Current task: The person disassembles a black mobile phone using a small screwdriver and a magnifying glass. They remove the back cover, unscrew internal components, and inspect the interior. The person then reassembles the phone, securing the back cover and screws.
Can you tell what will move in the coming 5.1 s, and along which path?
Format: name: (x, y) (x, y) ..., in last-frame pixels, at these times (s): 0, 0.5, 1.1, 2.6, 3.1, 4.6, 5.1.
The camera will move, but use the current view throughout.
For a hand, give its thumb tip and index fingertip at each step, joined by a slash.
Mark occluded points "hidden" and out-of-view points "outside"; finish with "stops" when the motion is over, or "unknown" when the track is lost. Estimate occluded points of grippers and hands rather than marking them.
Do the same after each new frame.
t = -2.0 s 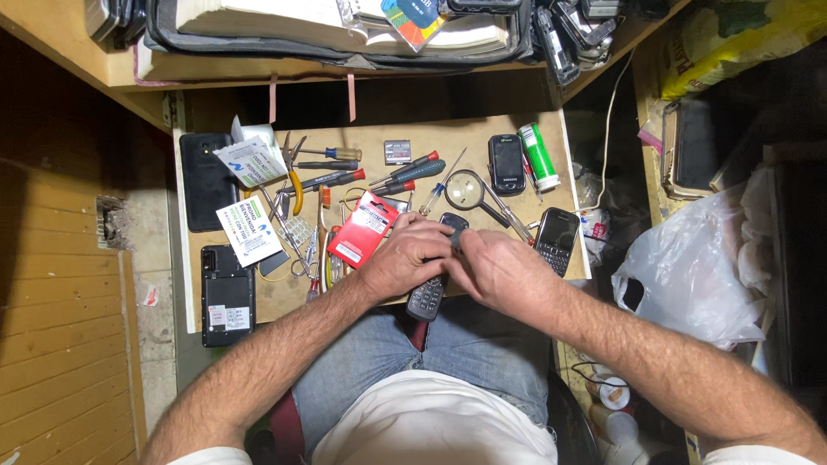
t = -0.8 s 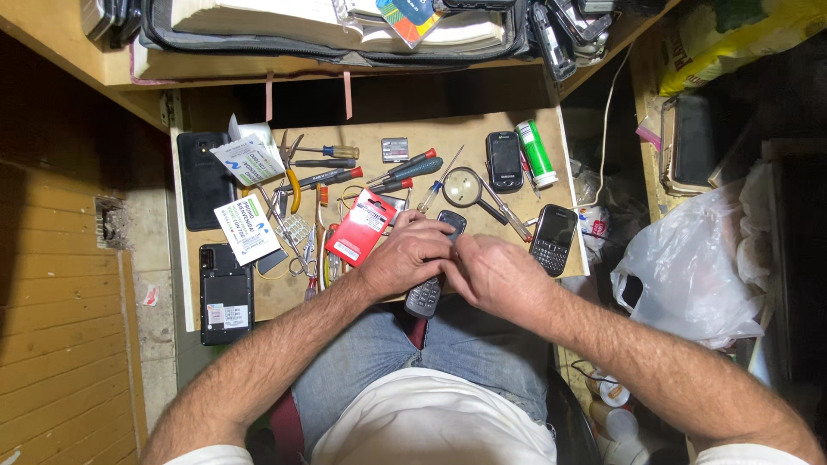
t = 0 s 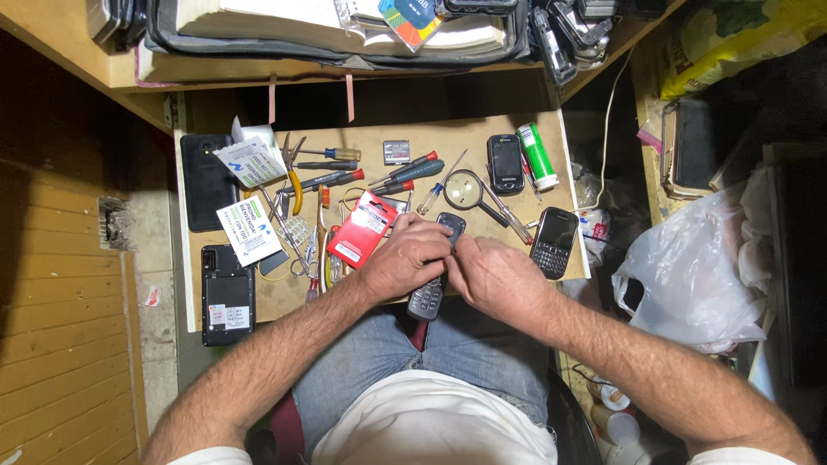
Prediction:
black flip phone: (435, 267) (436, 266) (437, 265) (437, 264) (442, 265) (456, 266) (455, 265)
left hand: (449, 262)/(449, 265) (449, 301)/(447, 242) (448, 298)/(444, 242) (448, 296)/(445, 240) (425, 266)/(456, 238) (446, 289)/(444, 251) (447, 288)/(445, 250)
right hand: (451, 260)/(467, 259) (461, 275)/(469, 269) (471, 270)/(470, 260) (469, 261)/(463, 255) (482, 263)/(479, 262) (471, 262)/(473, 258) (468, 263)/(470, 257)

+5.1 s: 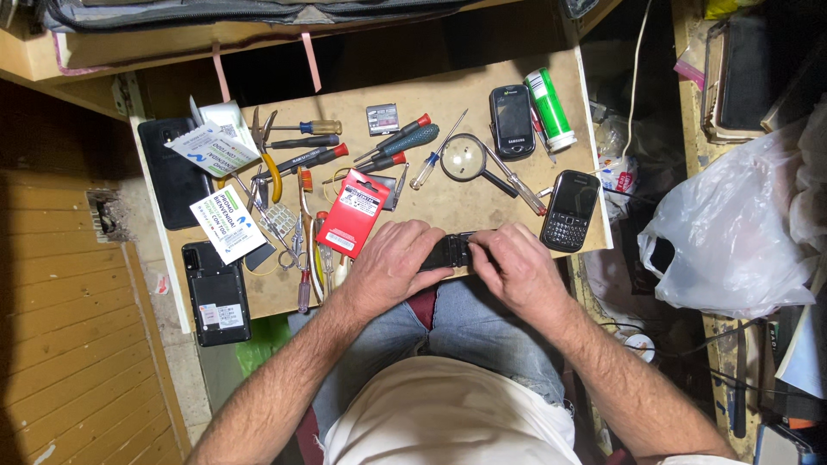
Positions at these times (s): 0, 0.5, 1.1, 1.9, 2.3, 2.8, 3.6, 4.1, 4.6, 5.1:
black flip phone: (457, 249) (455, 250) (454, 250) (454, 251) (456, 250) (456, 249) (451, 250) (442, 253) stops
thin metal screwdriver bit: hidden hidden hidden hidden hidden hidden (481, 220) (465, 225) (470, 221) (453, 222)
left hand: (450, 275)/(444, 233) (449, 275)/(444, 233) (447, 275)/(442, 235) (448, 276)/(441, 236) (449, 274)/(440, 234) (451, 275)/(440, 235) (447, 272)/(441, 233) (426, 273)/(430, 232) stops
right hand: (470, 248)/(472, 241) (465, 248)/(466, 239) (464, 239)/(463, 230) (464, 237)/(466, 236) (472, 254)/(474, 249) (471, 259)/(471, 253) (487, 226)/(485, 215) (476, 230)/(472, 221) (467, 223)/(462, 215) (451, 223)/(445, 213)

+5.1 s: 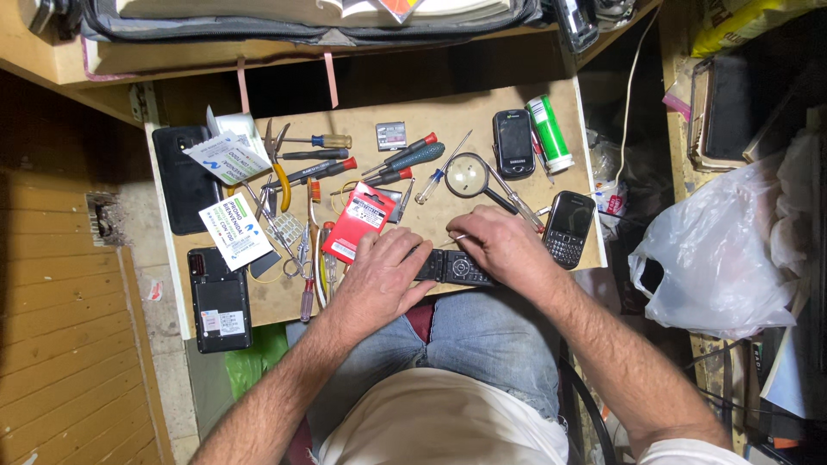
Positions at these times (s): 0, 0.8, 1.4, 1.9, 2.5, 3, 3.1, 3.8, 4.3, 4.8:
thin metal screwdriver bit: (459, 236) (468, 173) (473, 172) (508, 212) (479, 179) (477, 177) (477, 177) (480, 171) (494, 192) (469, 187)
left hand: (430, 286)/(432, 245) (432, 287)/(432, 246) (432, 287)/(431, 247) (439, 283)/(433, 244) (443, 281)/(435, 242) stops
right hand: (457, 237)/(451, 228) (470, 177)/(467, 167) (475, 174)/(470, 165) (504, 222)/(499, 206) (489, 189)/(485, 179) (486, 186)/(484, 178) (486, 185)/(484, 177) (492, 183)/(491, 174) (506, 199)/(500, 190) (482, 193)/(478, 189)

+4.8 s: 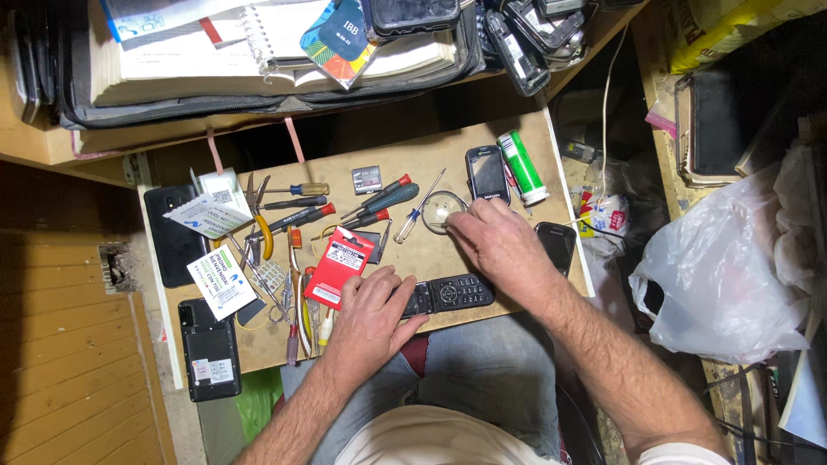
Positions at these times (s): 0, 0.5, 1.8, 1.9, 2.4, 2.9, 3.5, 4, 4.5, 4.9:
black flip phone: (430, 297) (429, 297) (429, 296) (429, 297) (424, 296) (421, 290) (428, 293) (423, 266) (421, 283) (409, 320)
thin metal screwdriver bit: (442, 225) (432, 213) (439, 214) (437, 215) (458, 252) (481, 293) (469, 294) (451, 303) (453, 308) (454, 311)
left hand: (426, 319)/(415, 280) (427, 319)/(415, 281) (424, 318)/(414, 279) (425, 318)/(414, 280) (424, 317)/(412, 280) (409, 320)/(391, 283) (409, 324)/(407, 287) (410, 305)/(402, 286) (409, 306)/(405, 285) (418, 323)/(408, 309)
right hand: (455, 230)/(452, 226) (448, 220)/(444, 213) (449, 226)/(445, 216) (447, 226)/(443, 216) (448, 228)/(448, 219) (478, 302)/(475, 296) (483, 304)/(475, 295) (452, 305)/(440, 287) (448, 307)/(439, 309) (448, 308)/(438, 291)

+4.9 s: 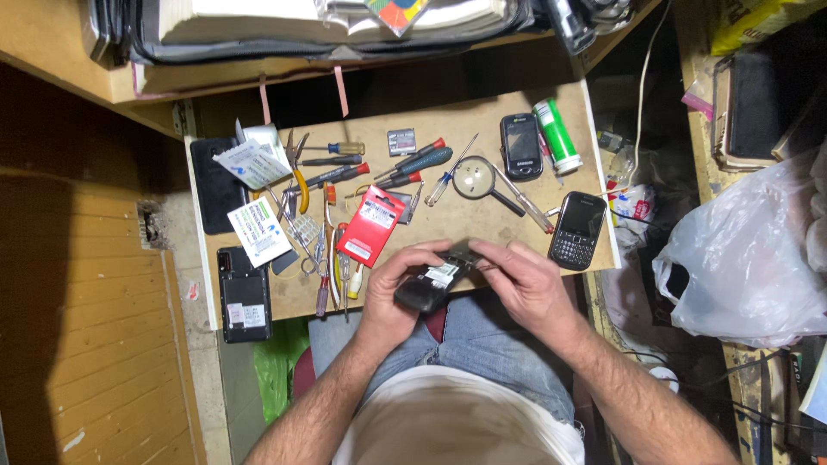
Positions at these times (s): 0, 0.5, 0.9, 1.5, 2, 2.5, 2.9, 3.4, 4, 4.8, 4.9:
black flip phone: (442, 273) (467, 280) (463, 290) (321, 236) (319, 231) (324, 230) (327, 232) (323, 231) (342, 225) stops
small phone battery: (402, 142) (402, 142) (402, 142) (402, 142) (402, 142) (402, 142) (397, 144) (385, 184) (393, 242) (389, 247) (388, 252)
thin metal screwdriver bit: (486, 267) hidden hidden hidden (430, 263) (417, 235) (405, 209) (387, 171) (392, 236) hidden hidden
slim silver precision screwdriver: hidden (388, 305) (388, 305) (397, 310) (400, 256) (393, 261) stops
left hand: (451, 275)/(443, 260) (468, 345)/(453, 261) (458, 318)/(469, 299) (300, 263)/(330, 243) (303, 256)/(343, 225) (309, 253)/(349, 222) (312, 255)/(352, 226) (308, 259)/(348, 227) (329, 250)/(366, 228) (379, 255)/(375, 238) (378, 253)/(371, 239)
right hand: (479, 264)/(471, 247) (503, 264)/(493, 249) (495, 269)/(483, 256) (430, 291)/(425, 281) (438, 262)/(436, 250) (432, 232)/(415, 218) (398, 149)/(394, 126) (391, 180)/(396, 164) (399, 245)/(400, 218) (395, 250)/(387, 234) (388, 267)/(375, 240)

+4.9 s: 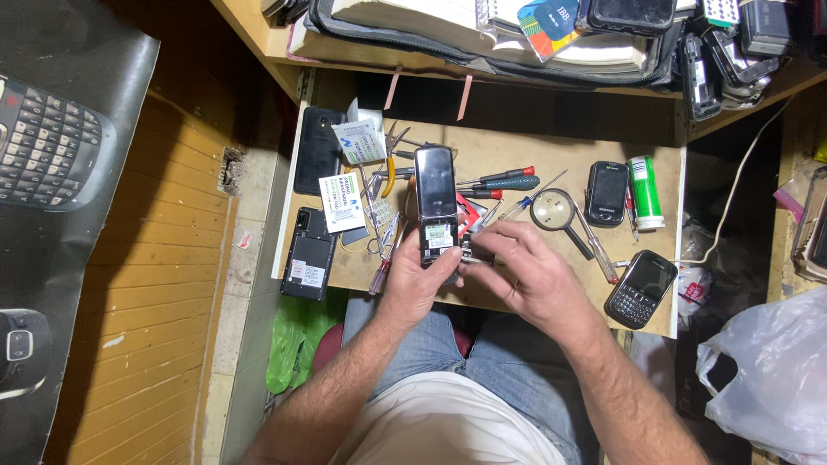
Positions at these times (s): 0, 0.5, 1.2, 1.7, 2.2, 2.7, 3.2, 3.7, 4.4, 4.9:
black flip phone: (438, 218) (455, 225) (435, 215) (449, 224) (463, 233) (465, 236) (474, 269) (452, 292) (450, 256) (490, 250)
small phone battery: (470, 252) (471, 264) (479, 249) (479, 275) (461, 254) (461, 254) (521, 202) (486, 159) stops
left hand: (463, 249)/(458, 236) (466, 250)/(466, 244) (465, 253)/(453, 241) (473, 263)/(468, 242) (415, 233)/(477, 248) (417, 236)/(477, 249) (447, 262)/(493, 303) (431, 294)/(460, 317) (428, 261)/(472, 268) (479, 265)/(498, 249)
right hand: (473, 265)/(472, 236) (478, 269)/(468, 257) (497, 242)/(486, 227) (488, 266)/(479, 253) (467, 251)/(461, 233) (465, 259)/(454, 242) (535, 192)/(534, 179) (492, 148)/(488, 141) (511, 195)/(509, 189) (518, 295)/(501, 296)

